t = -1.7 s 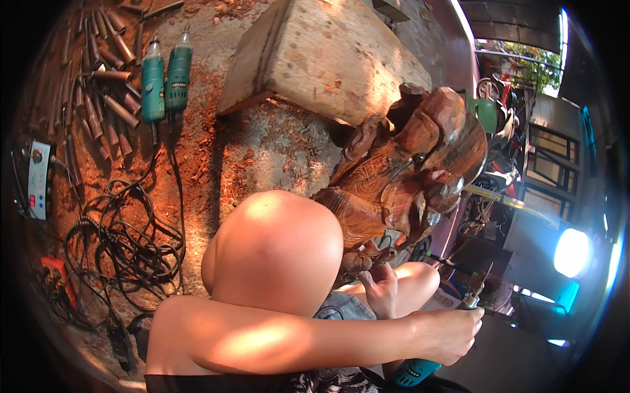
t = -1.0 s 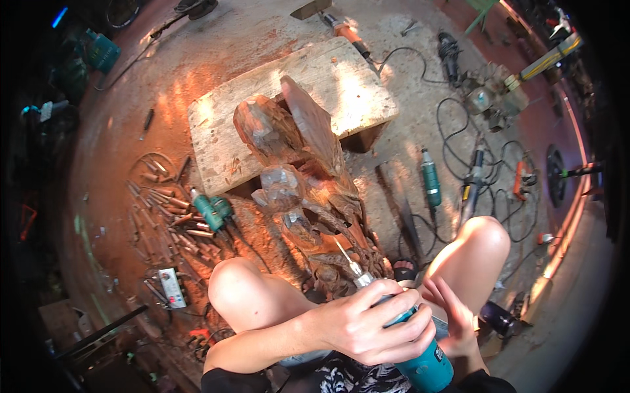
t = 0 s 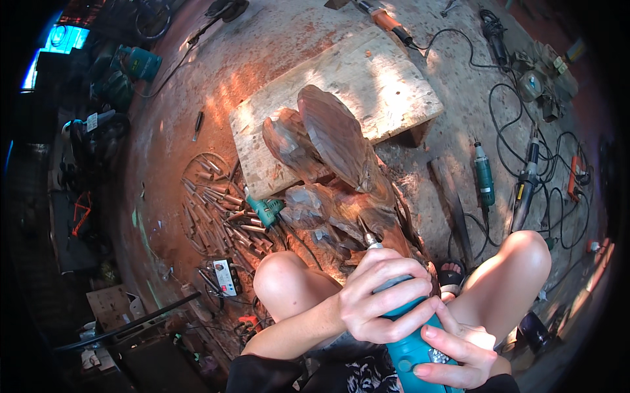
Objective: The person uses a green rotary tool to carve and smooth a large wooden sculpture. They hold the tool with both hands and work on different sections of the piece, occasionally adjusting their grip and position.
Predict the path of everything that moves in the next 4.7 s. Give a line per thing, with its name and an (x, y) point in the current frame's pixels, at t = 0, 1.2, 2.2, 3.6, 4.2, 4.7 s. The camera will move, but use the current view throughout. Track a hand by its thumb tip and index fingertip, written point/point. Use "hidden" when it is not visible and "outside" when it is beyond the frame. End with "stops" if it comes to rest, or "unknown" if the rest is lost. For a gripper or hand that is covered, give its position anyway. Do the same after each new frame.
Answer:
teal rotary carving tool: (408, 329) (421, 324) (436, 325) (432, 323) (406, 322) (406, 319)
left hand: (428, 301)/(437, 301) (436, 311)/(449, 310) (446, 281)/(465, 319) (444, 290)/(460, 313) (427, 301)/(432, 302) (433, 283)/(436, 300)
right hand: (413, 373)/(406, 373) (413, 374)/(442, 377) (437, 370)/(467, 376) (420, 387)/(464, 379) (424, 363)/(428, 368) (433, 369)/(442, 366)

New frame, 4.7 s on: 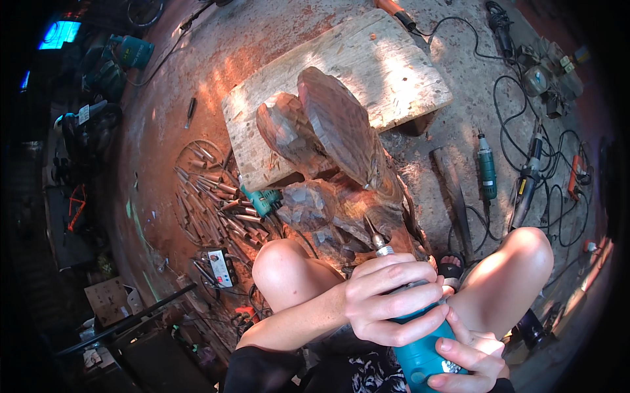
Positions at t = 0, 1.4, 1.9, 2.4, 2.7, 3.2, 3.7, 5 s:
teal rotary carving tool: (413, 326) (451, 331) (451, 339) (445, 334) (446, 334) (439, 329) (437, 327) (434, 317)
left hand: (440, 286)/(445, 309) (468, 304)/(475, 315) (464, 313)/(475, 322) (461, 307)/(473, 323) (460, 305)/(473, 319) (449, 326)/(453, 318) (445, 319)/(452, 311) (441, 298)/(454, 297)
right hand: (438, 377)/(449, 376) (444, 367)/(487, 365) (431, 388)/(481, 378) (421, 387)/(474, 380) (423, 381)/(470, 378) (431, 387)/(462, 333) (432, 376)/(455, 338) (429, 373)/(447, 333)

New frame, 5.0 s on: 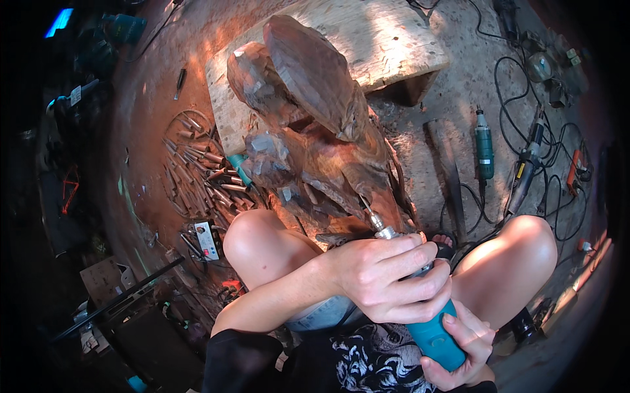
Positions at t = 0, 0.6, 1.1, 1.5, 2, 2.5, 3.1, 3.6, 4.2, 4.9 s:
teal rotary carving tool: (421, 300) (420, 302) (416, 304) (413, 309) (415, 308) (419, 305) (421, 314) (416, 324) (303, 361) (447, 321)
left hand: (430, 279)/(445, 278) (429, 282)/(443, 282) (428, 293)/(439, 286) (426, 300)/(435, 294) (429, 298)/(435, 292) (430, 288)/(440, 286) (440, 295)/(449, 294) (427, 304)/(441, 307) (281, 310)/(275, 342) (442, 331)/(445, 325)
right hand: (413, 362)/(435, 319) (424, 361)/(437, 316) (413, 364)/(437, 319) (406, 363)/(421, 333) (413, 364)/(442, 322) (414, 365)/(446, 320) (420, 381)/(447, 329) (414, 381)/(433, 348) (513, 285)/(539, 280) (462, 371)/(481, 323)

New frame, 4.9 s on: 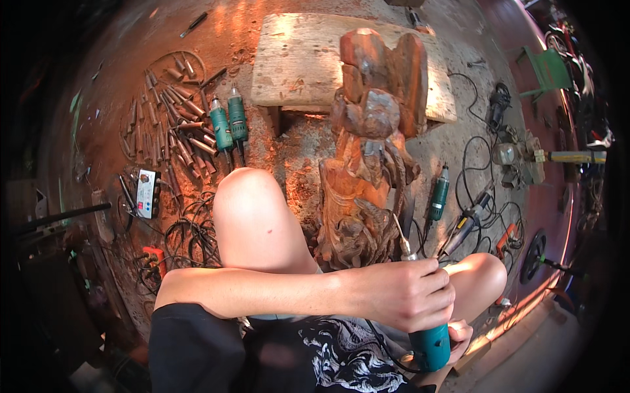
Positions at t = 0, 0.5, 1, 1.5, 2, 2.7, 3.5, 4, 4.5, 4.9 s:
teal rotary carving tool: (423, 307) (426, 276) (430, 259) (433, 254) (434, 259) (421, 289) (382, 285) (383, 277) (384, 276) (385, 283)
left hand: (429, 308)/(437, 299) (431, 272)/(448, 267) (419, 243)/(446, 242) (424, 242)/(450, 238) (427, 247)/(451, 241) (430, 291)/(447, 277) (399, 283)/(408, 278) (401, 272)/(411, 269) (403, 267)/(415, 270) (405, 271)/(414, 276)
right hand: (431, 357)/(444, 315) (412, 317)/(442, 278) (424, 299)/(449, 256) (429, 296)/(451, 254) (431, 299)/(451, 256) (408, 338)/(437, 297) (348, 341)/(398, 302) (353, 341)/(406, 293) (357, 339)/(411, 290) (356, 344)/(408, 295)

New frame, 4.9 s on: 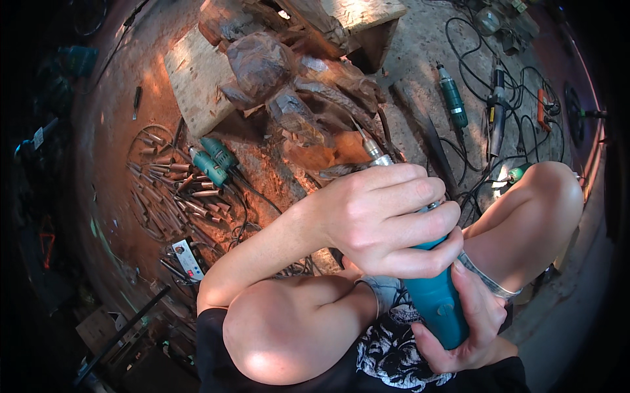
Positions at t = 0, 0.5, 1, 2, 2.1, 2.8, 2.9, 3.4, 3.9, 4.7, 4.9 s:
teal rotary carving tool: (419, 251) (418, 253) (415, 258) (472, 216) (473, 213) (469, 177) (471, 176) (472, 184) (474, 186) (476, 260) (472, 275)
left hand: (439, 223)/(451, 229) (437, 221)/(450, 231) (431, 215)/(448, 237) (463, 189)/(487, 181) (459, 181)/(486, 177) (458, 167)/(477, 142) (459, 167)/(478, 140) (459, 168)/(482, 146) (458, 166)/(481, 150) (485, 264)/(502, 241) (488, 266)/(496, 256)
right hand: (417, 330)/(453, 257) (415, 330)/(453, 260) (413, 324)/(449, 262) (475, 266)/(490, 209) (477, 263)/(491, 205) (488, 229)/(495, 163) (489, 229)/(495, 162) (489, 237)/(496, 173) (487, 237)/(493, 174) (474, 304)/(494, 234) (484, 276)/(519, 180)

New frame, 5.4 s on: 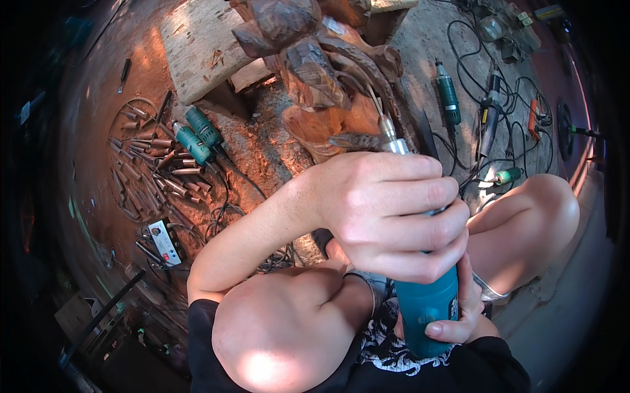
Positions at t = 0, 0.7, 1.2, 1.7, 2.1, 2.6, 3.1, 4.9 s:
teal rotary carving tool: (419, 251) (397, 254) (393, 251) (395, 256) (388, 253) (368, 313) hidden (137, 82)
left hand: (446, 227)/(457, 232) (441, 183)/(453, 212) (434, 210)/(449, 222) (431, 209)/(446, 226) (425, 212)/(442, 227) (309, 227)/(377, 275) unknown
right hand: (461, 315)/(510, 203) (417, 328)/(450, 226) (416, 321)/(441, 236) (411, 315)/(434, 237) (401, 310)/(436, 246) (412, 347)/(420, 330) unknown

